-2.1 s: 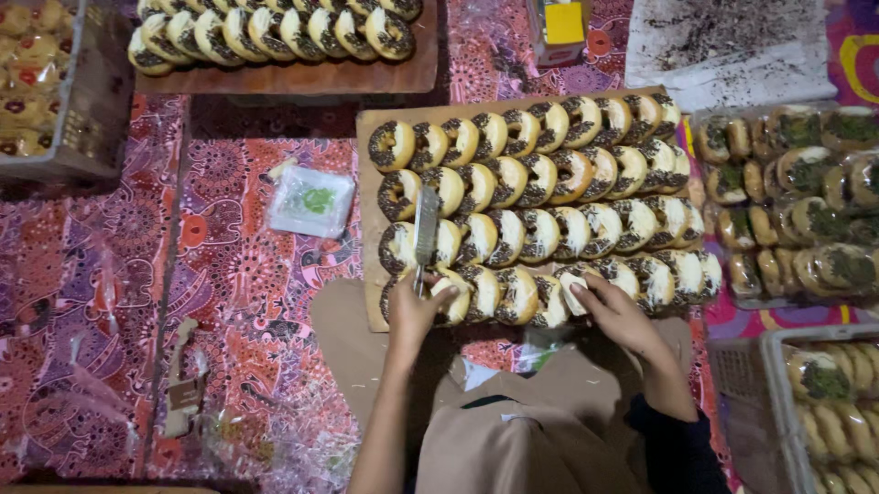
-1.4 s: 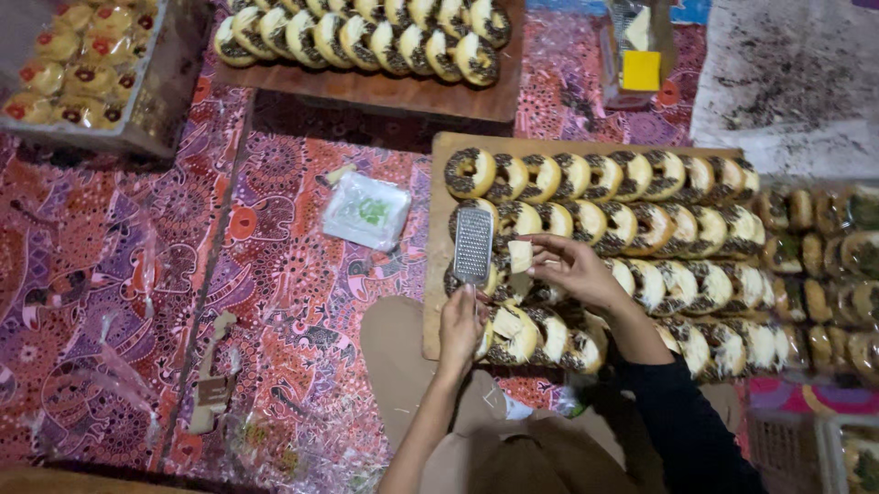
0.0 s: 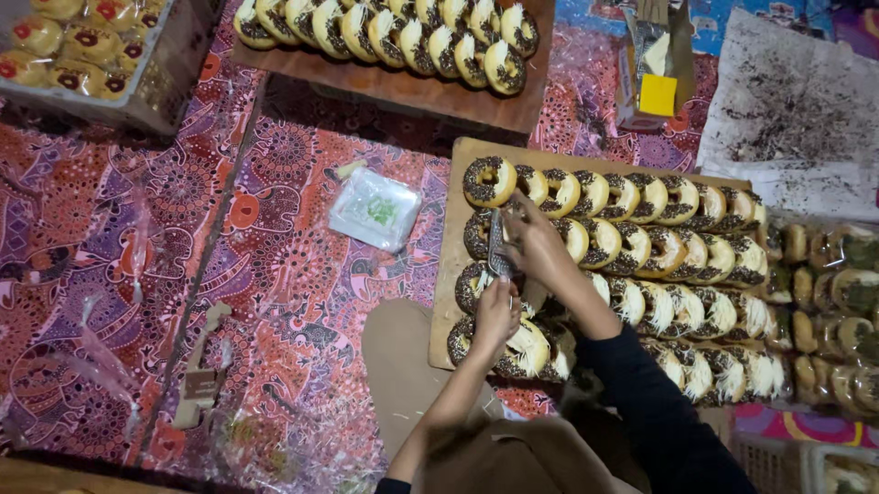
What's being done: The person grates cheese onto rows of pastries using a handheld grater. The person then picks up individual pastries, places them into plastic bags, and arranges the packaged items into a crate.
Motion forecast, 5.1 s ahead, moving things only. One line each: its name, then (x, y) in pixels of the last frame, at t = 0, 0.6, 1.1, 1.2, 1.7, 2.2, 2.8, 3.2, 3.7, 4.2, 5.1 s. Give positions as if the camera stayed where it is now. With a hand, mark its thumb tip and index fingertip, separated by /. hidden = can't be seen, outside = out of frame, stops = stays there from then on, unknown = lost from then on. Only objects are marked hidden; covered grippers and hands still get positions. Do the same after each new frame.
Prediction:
metal hand grater: (499, 246) (493, 233) (492, 238) (491, 239) (523, 270) (531, 244) (566, 282) (571, 252) (591, 293) (593, 254) (630, 266)
long piece of cheese: (510, 228) (496, 233) (493, 220) (493, 218) (538, 202) (528, 232) (583, 209) (570, 242) (606, 216) (590, 235) (615, 234)
left hand: (504, 276)/(518, 294) (495, 266)/(509, 282) (498, 264)/(511, 280) (497, 265)/(510, 281) (516, 304)/(529, 323) (533, 268)/(545, 286) (553, 314)/(565, 336) (572, 275)/(582, 293) (580, 327)/(595, 344) (595, 277)/(603, 295) (628, 291)/(637, 310)
right hand: (500, 237)/(504, 221) (497, 248)/(491, 219) (495, 230)/(488, 210) (494, 229)/(488, 208) (541, 213)/(540, 185) (535, 243)/(524, 223) (588, 223)/(584, 197) (576, 253)/(563, 229) (607, 226)/(607, 196) (591, 249)/(589, 227) (615, 245)/(613, 222)

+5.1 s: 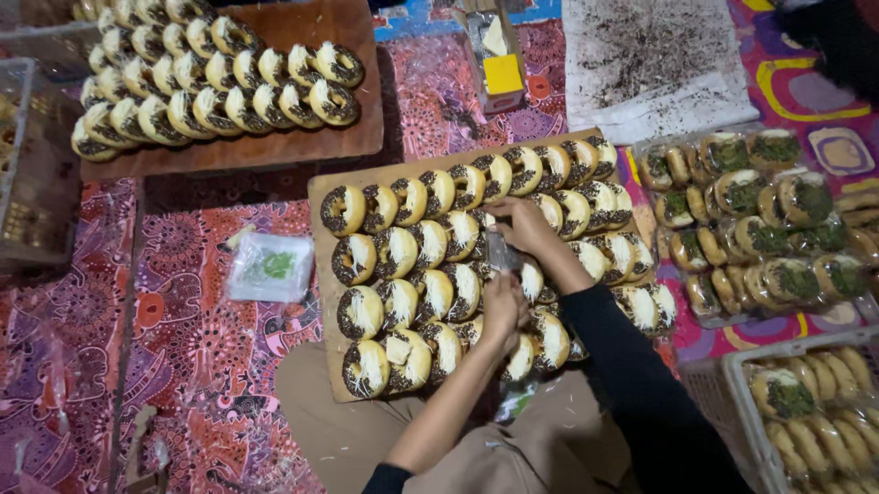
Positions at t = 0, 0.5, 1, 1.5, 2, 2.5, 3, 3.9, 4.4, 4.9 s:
metal hand grater: (500, 247) (523, 224) (522, 229) (547, 219) (549, 238) (569, 213) (577, 227) (592, 196) (594, 195) (595, 204)
long piece of cheese: (489, 220) (536, 208) (515, 208) (549, 211) (537, 194) (569, 207) (562, 191) (597, 192) (597, 192) (582, 180)
left hand: (507, 271)/(518, 286) (527, 250)/(534, 267) (527, 255)/(537, 270) (548, 242)/(556, 260) (549, 265)/(558, 284) (572, 233)/(580, 249) (576, 250)/(589, 268) (595, 222)/(609, 234) (596, 219)/(609, 233) (599, 229)/(612, 239)
right hand: (493, 229)/(484, 208) (539, 222)/(529, 200) (519, 219)/(510, 199) (557, 225)/(545, 202) (539, 204)/(535, 184) (576, 216)/(568, 198) (567, 198)/(565, 181) (607, 207)/(598, 188) (606, 198)/(606, 188) (590, 185)/(590, 181)

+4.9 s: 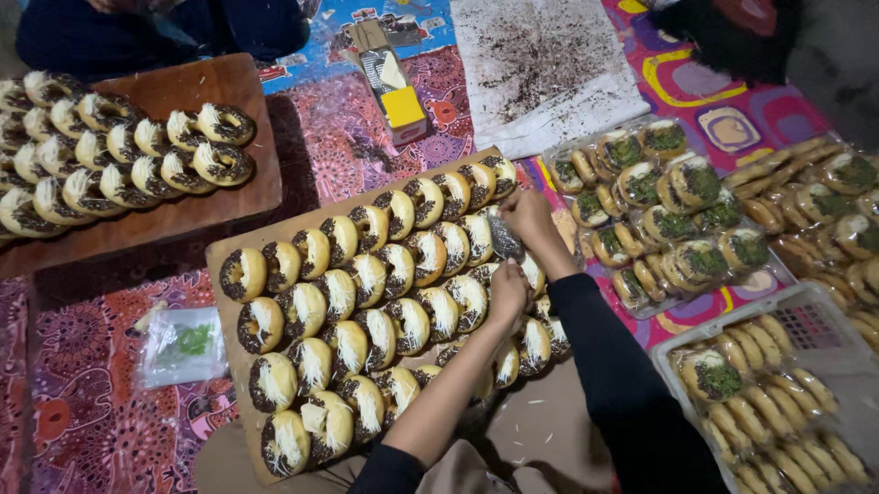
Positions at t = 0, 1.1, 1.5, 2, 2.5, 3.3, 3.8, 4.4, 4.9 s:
metal hand grater: (504, 236) (527, 218) (527, 223) (532, 233) (536, 228) (556, 231) (540, 220) (527, 222) (530, 221)
long piece of cheese: (493, 211) (528, 212) hidden hidden hidden (539, 210) (536, 200) (522, 215) (516, 215)
left hand: (512, 260)/(526, 268) (542, 239)/(566, 242) (542, 244)/(568, 250) (546, 249)/(569, 256) (549, 248)/(571, 262) (566, 254)/(587, 271) (552, 243)/(572, 260) (543, 241)/(563, 257) (546, 239)/(566, 252)
right hand: (501, 215)/(500, 211) (536, 222)/(535, 212) (529, 221)/(532, 211) (529, 211)/(527, 208) (544, 227)/(531, 218) (539, 211)/(537, 201) (543, 214)/(539, 203) (535, 216)/(527, 211) (536, 218)/(529, 212)

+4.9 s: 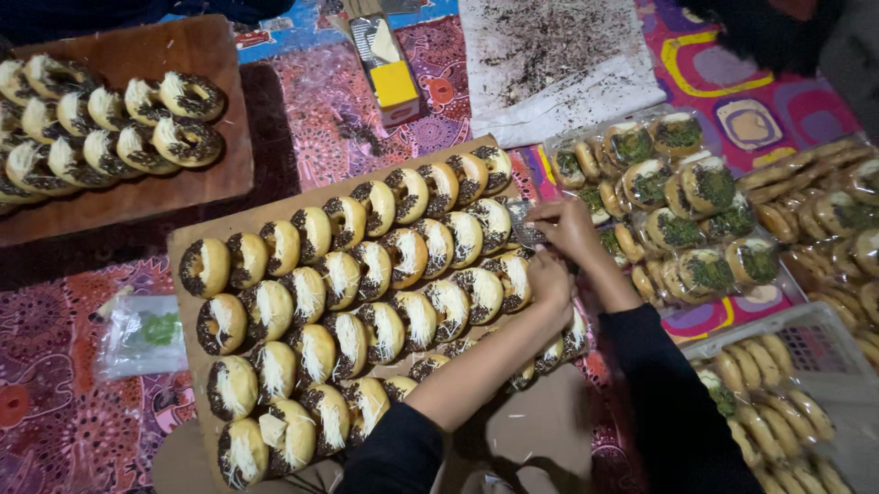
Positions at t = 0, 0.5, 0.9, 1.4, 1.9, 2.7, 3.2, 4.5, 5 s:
metal hand grater: (525, 225) (516, 230) (507, 237) (504, 240) (521, 250) (553, 286) (551, 293) (598, 258) (331, 312)
long piece of cheese: (510, 218) (504, 218) (499, 218) (496, 231) hidden hidden hidden hidden hidden
left hand: (540, 245)/(560, 261) (532, 253)/(549, 275) (510, 262)/(524, 285) (505, 268)/(515, 290) (509, 280)/(526, 299) (542, 305)/(548, 329) (542, 307)/(547, 330) (565, 285)/(564, 289) (279, 396)/(289, 424)
right hand: (531, 221)/(525, 215) (515, 219)/(510, 208) (516, 217)/(502, 209) (508, 221)/(501, 214) (549, 234)/(536, 226) (561, 270)/(558, 260) (558, 281)/(552, 278) (602, 293)/(604, 283) (489, 396)/(485, 377)

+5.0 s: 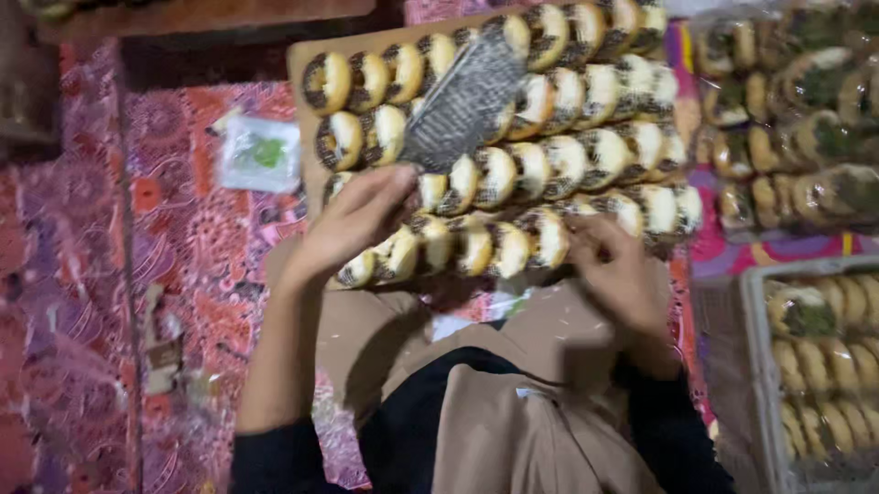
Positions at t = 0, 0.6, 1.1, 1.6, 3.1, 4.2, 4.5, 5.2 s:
metal hand grater: (463, 100) (250, 276) (287, 235) (322, 83) (363, 77) (330, 100) (355, 97) (391, 100)
square piece of cheese: (386, 246) (370, 239) (386, 214) (314, 60) (387, 58) (381, 39) (379, 33) (412, 31)
left hand: (401, 178)/(404, 210) (249, 325)/(271, 339) (280, 284)/(301, 300) (333, 119)/(350, 134) (369, 110)/(377, 127) (337, 131)/(353, 145) (356, 131)/(366, 150) (386, 137)/(398, 162)
right hand: (579, 247)/(578, 229) (375, 255)/(368, 223) (399, 204)/(390, 201) (328, 69)/(313, 42) (377, 56)/(402, 65) (353, 42)/(367, 51) (372, 10)/(392, 31) (408, 15)/(425, 28)

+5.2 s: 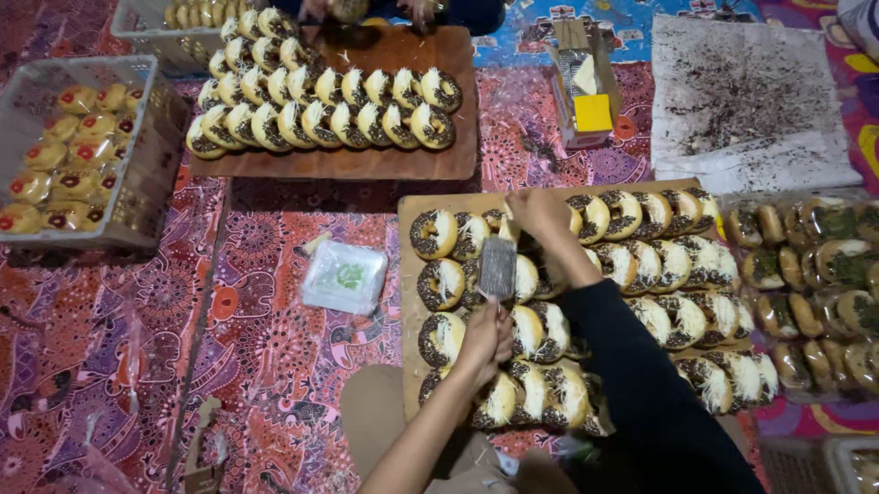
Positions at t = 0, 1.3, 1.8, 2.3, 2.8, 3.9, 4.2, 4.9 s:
metal hand grater: (497, 268) (500, 241) (513, 262) (534, 247) (565, 234) (581, 227) (588, 230) (590, 230)
square piece of cheese: (508, 210) (505, 228) (527, 214) (545, 221) (562, 229) (585, 219) (591, 217) (589, 225)
left hand: (490, 298)/(499, 322) (510, 263)/(518, 284) (514, 293)/(523, 314) (536, 274)/(543, 294) (571, 256)/(583, 272) (583, 250)/(590, 267) stops
right hand: (508, 200)/(517, 208) (504, 231)/(517, 238) (523, 218)/(538, 230) (526, 225)/(531, 226) (564, 229)/(574, 233) (583, 221)/(598, 227) (586, 229)/(586, 200) (595, 233)/(589, 219)

